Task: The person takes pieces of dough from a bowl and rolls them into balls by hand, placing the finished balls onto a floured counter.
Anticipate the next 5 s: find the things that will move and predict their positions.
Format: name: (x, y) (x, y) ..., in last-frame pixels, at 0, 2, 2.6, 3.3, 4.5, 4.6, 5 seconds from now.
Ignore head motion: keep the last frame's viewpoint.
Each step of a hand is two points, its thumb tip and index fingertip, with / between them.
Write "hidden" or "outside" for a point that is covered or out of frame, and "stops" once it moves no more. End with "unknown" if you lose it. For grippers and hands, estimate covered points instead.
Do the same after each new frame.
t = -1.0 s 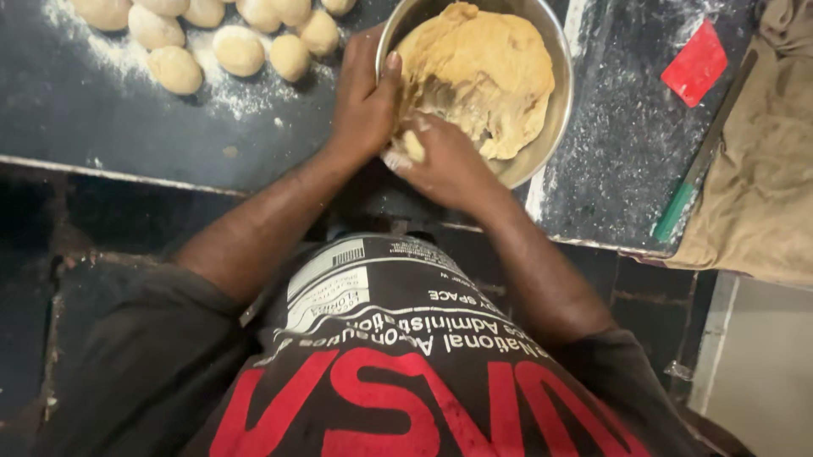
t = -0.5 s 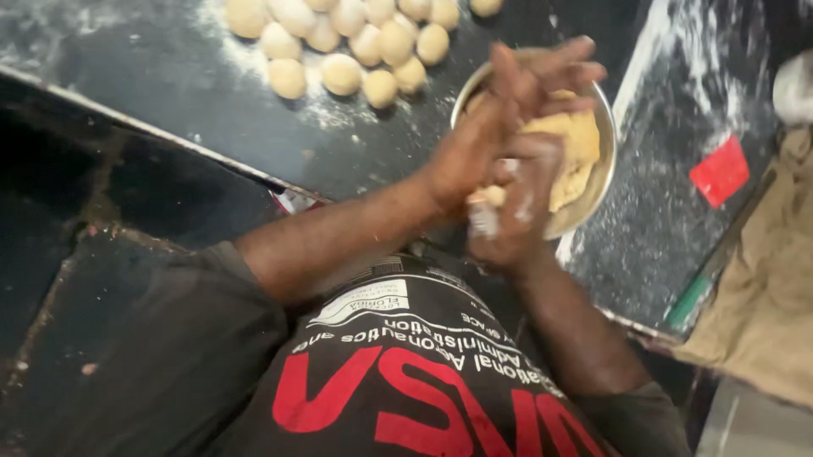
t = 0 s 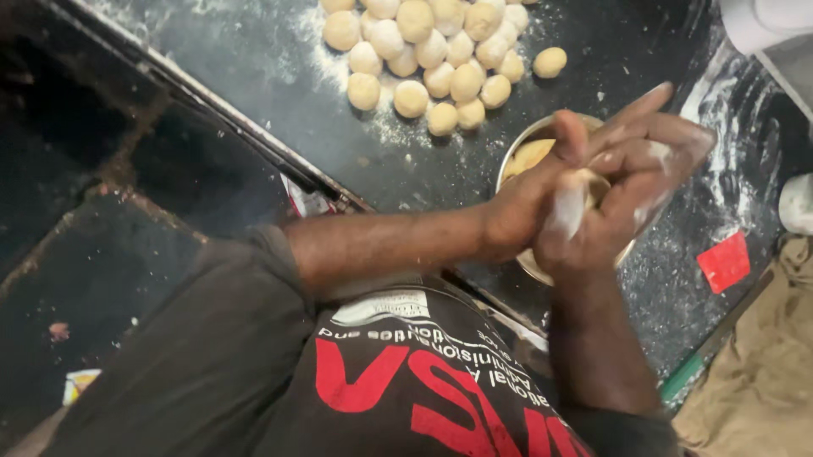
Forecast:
steel bowl: (565, 197) (565, 197) (567, 213) (562, 222) (592, 245) stops
small dough ball: hidden hidden hidden (553, 272) (554, 245) (589, 242) (621, 229)
left hand: (558, 121)/(646, 89) (427, 45)/(420, 37) (531, 152)/(545, 134) (533, 154)/(544, 135) (594, 108)/(672, 87) (566, 116)/(659, 121) (609, 149)/(690, 139)
right hand: (550, 191)/(618, 171) (671, 305)/(668, 296) (540, 265)/(589, 250) (551, 263)/(540, 265) (581, 226)/(623, 205) (570, 224)/(620, 194) (596, 199)/(630, 202)

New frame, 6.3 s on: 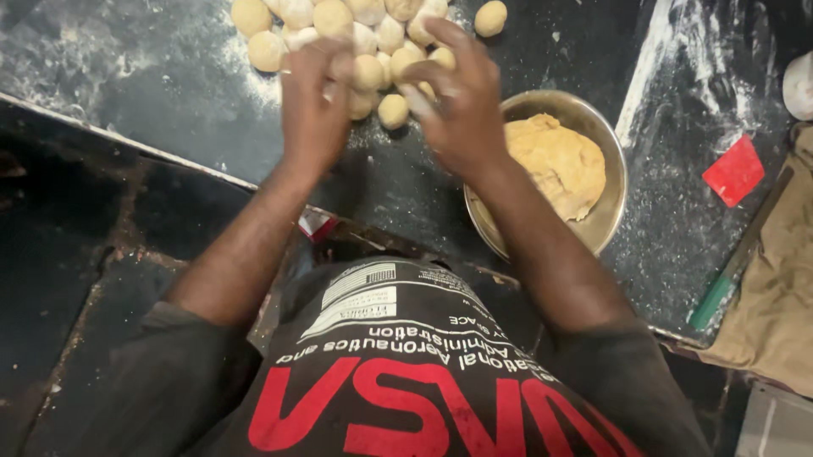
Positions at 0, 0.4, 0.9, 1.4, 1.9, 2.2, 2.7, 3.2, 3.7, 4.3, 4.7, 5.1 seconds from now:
steel bowl: (546, 178) (546, 178) (523, 168) (516, 166) (525, 174) (523, 182) (533, 185) (533, 185) (533, 185) (533, 185) (536, 177) (556, 195)
small dough ball: hidden hidden hidden (565, 211) (521, 219) (500, 222) (492, 215) (480, 146) (503, 181) (519, 206) (563, 211) (483, 204)
left hand: (353, 77)/(346, 57) (385, 109)/(379, 83) (461, 117)/(463, 99) (469, 93)/(469, 84) (477, 132)/(479, 102) (459, 139)/(475, 110) (499, 127)/(564, 92) (361, 95)/(505, 14) (366, 44)/(515, 8) (464, 109)/(513, 121) (498, 166)/(501, 160) (469, 96)/(559, 85)
right hand: (406, 86)/(411, 72) (651, 203)/(655, 198) (499, 267)/(516, 206) (566, 201)/(547, 206) (491, 217)/(485, 197) (491, 236)/(493, 231) (495, 195)/(499, 165) (467, 146)/(490, 141) (396, 234)/(425, 199) (498, 213)/(522, 191) (541, 198)/(565, 195) (490, 203)/(493, 193)

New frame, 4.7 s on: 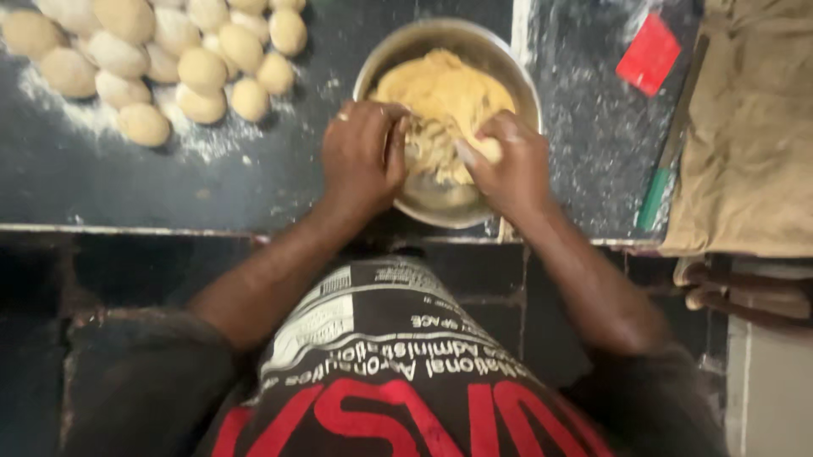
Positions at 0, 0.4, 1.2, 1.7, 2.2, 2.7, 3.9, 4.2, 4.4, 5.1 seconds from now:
steel bowl: (447, 123) (457, 144) (457, 144) (457, 144) (457, 144) (457, 144) (408, 107) (408, 95) stops
small dough ball: (486, 150) (385, 176) (320, 142) (258, 181) hidden hidden hidden hidden hidden hidden
small dough ball: hidden hidden hidden hidden hidden hidden hidden (546, 136) (512, 141) (288, 169)
left hand: (402, 124)/(403, 116) (322, 62)/(426, 18) (140, 99)/outside (61, 59)/outside (107, 1)/outside (303, 90)/(292, 60) (486, 126)/(509, 81) (489, 94)/(497, 43) (478, 58)/outside (18, 94)/outside
right hand: (461, 142)/(484, 133) (389, 174)/(392, 161) (265, 158)/(304, 117) (235, 227)/(216, 174) unknown

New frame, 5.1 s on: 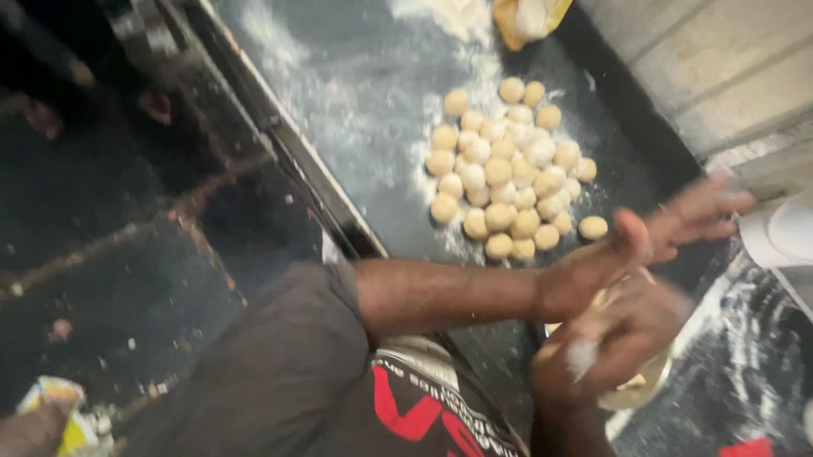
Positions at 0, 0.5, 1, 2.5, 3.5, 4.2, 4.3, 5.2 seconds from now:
small dough ball: (607, 302) (634, 323) (578, 311) hidden hidden hidden hidden hidden
small dough ball: hidden hidden hidden hidden (710, 371) (624, 305) (596, 306) (600, 289)
left hand: (612, 218)/(710, 190) (602, 224)/(702, 222) (588, 208)/(667, 220) (534, 241)/(529, 236) (644, 319)/(665, 297) (613, 230)/(690, 245) (614, 231)/(693, 239) (584, 211)/(668, 228)
right hand: (609, 278)/(641, 288) (603, 298)/(636, 302) (565, 288)/(588, 298) (676, 352)/(693, 349) (736, 384)/(716, 358) (624, 284)/(640, 288) (599, 296)/(616, 291) (585, 272)/(604, 285)

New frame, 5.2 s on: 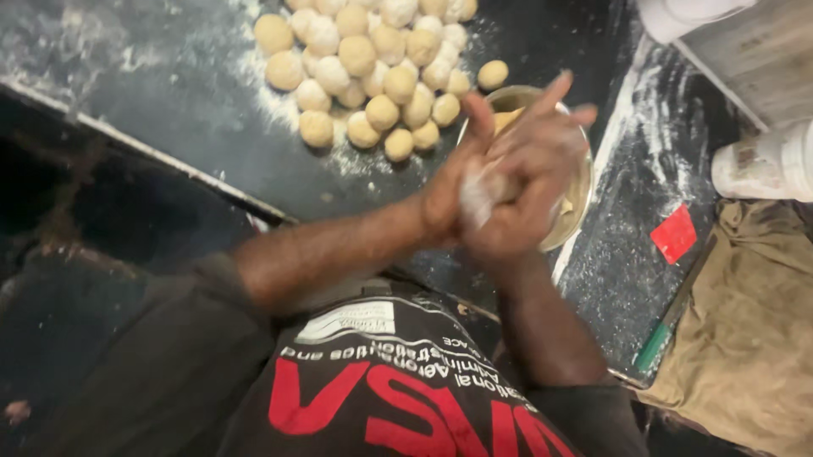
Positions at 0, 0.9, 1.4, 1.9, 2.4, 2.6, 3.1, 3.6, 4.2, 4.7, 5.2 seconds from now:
small dough ball: hidden hidden hidden (555, 226) (527, 230) (548, 190) (494, 229) (513, 195) (546, 221) (616, 229) (496, 213)
left hand: (448, 101)/(557, 82) (347, 61)/(355, 61) (532, 252)/(585, 202) (534, 218)/(565, 180) (558, 153)/(608, 153) (519, 134)/(586, 129) (468, 107)/(572, 95) (452, 119)/(531, 146) (544, 236)/(575, 203) (575, 185)/(592, 176) (493, 96)/(585, 75)
right hand: (474, 174)/(498, 182) (484, 106)/(503, 93) (521, 212)/(535, 189) (546, 225)/(573, 199) (546, 209)/(553, 184) (556, 180)/(562, 173) (480, 223)/(505, 214) (491, 196)/(522, 182) (546, 229)/(557, 215) (631, 223)/(616, 213) (489, 222)/(513, 205)

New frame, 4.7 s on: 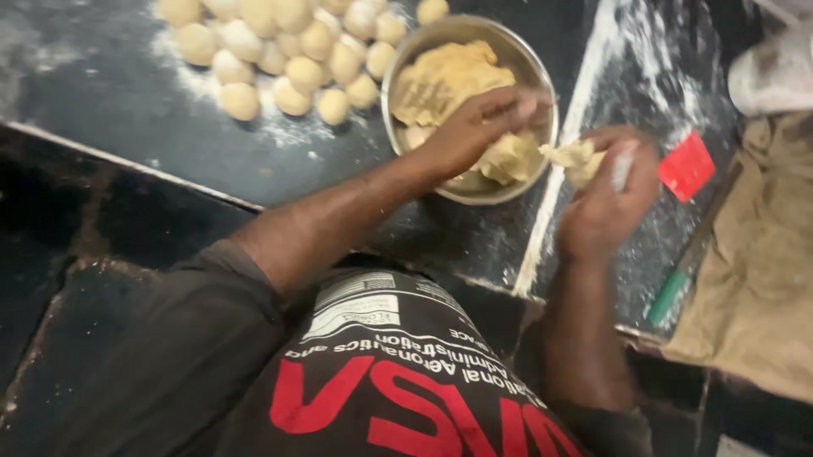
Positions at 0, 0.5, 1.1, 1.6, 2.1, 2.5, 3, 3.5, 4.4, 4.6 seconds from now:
small dough ball: (578, 160) (420, 171) (415, 182) (349, 124) hidden hidden hidden hidden hidden hidden
small dough ball: hidden hidden hidden hidden hidden hidden (485, 149) (474, 175) (413, 171) (462, 140)
left hand: (531, 119)/(554, 104) (385, 33)/outside (338, 29)/outside (209, 2)/outside (279, 13)/(286, 17) (486, 178)/(530, 80) (467, 159)/(508, 79) (492, 89)/(543, 53) (379, 34)/outside (411, 55)/(502, 37)
right hand: (590, 151)/(577, 142) (398, 184)/(430, 159) (385, 144)/(424, 135) (342, 166)/(341, 121) (532, 46)/(538, 48) (481, 144)/(511, 91) (474, 167)/(478, 143) (461, 136)/(471, 125) (391, 186)/(422, 180) (421, 129)/(462, 108)

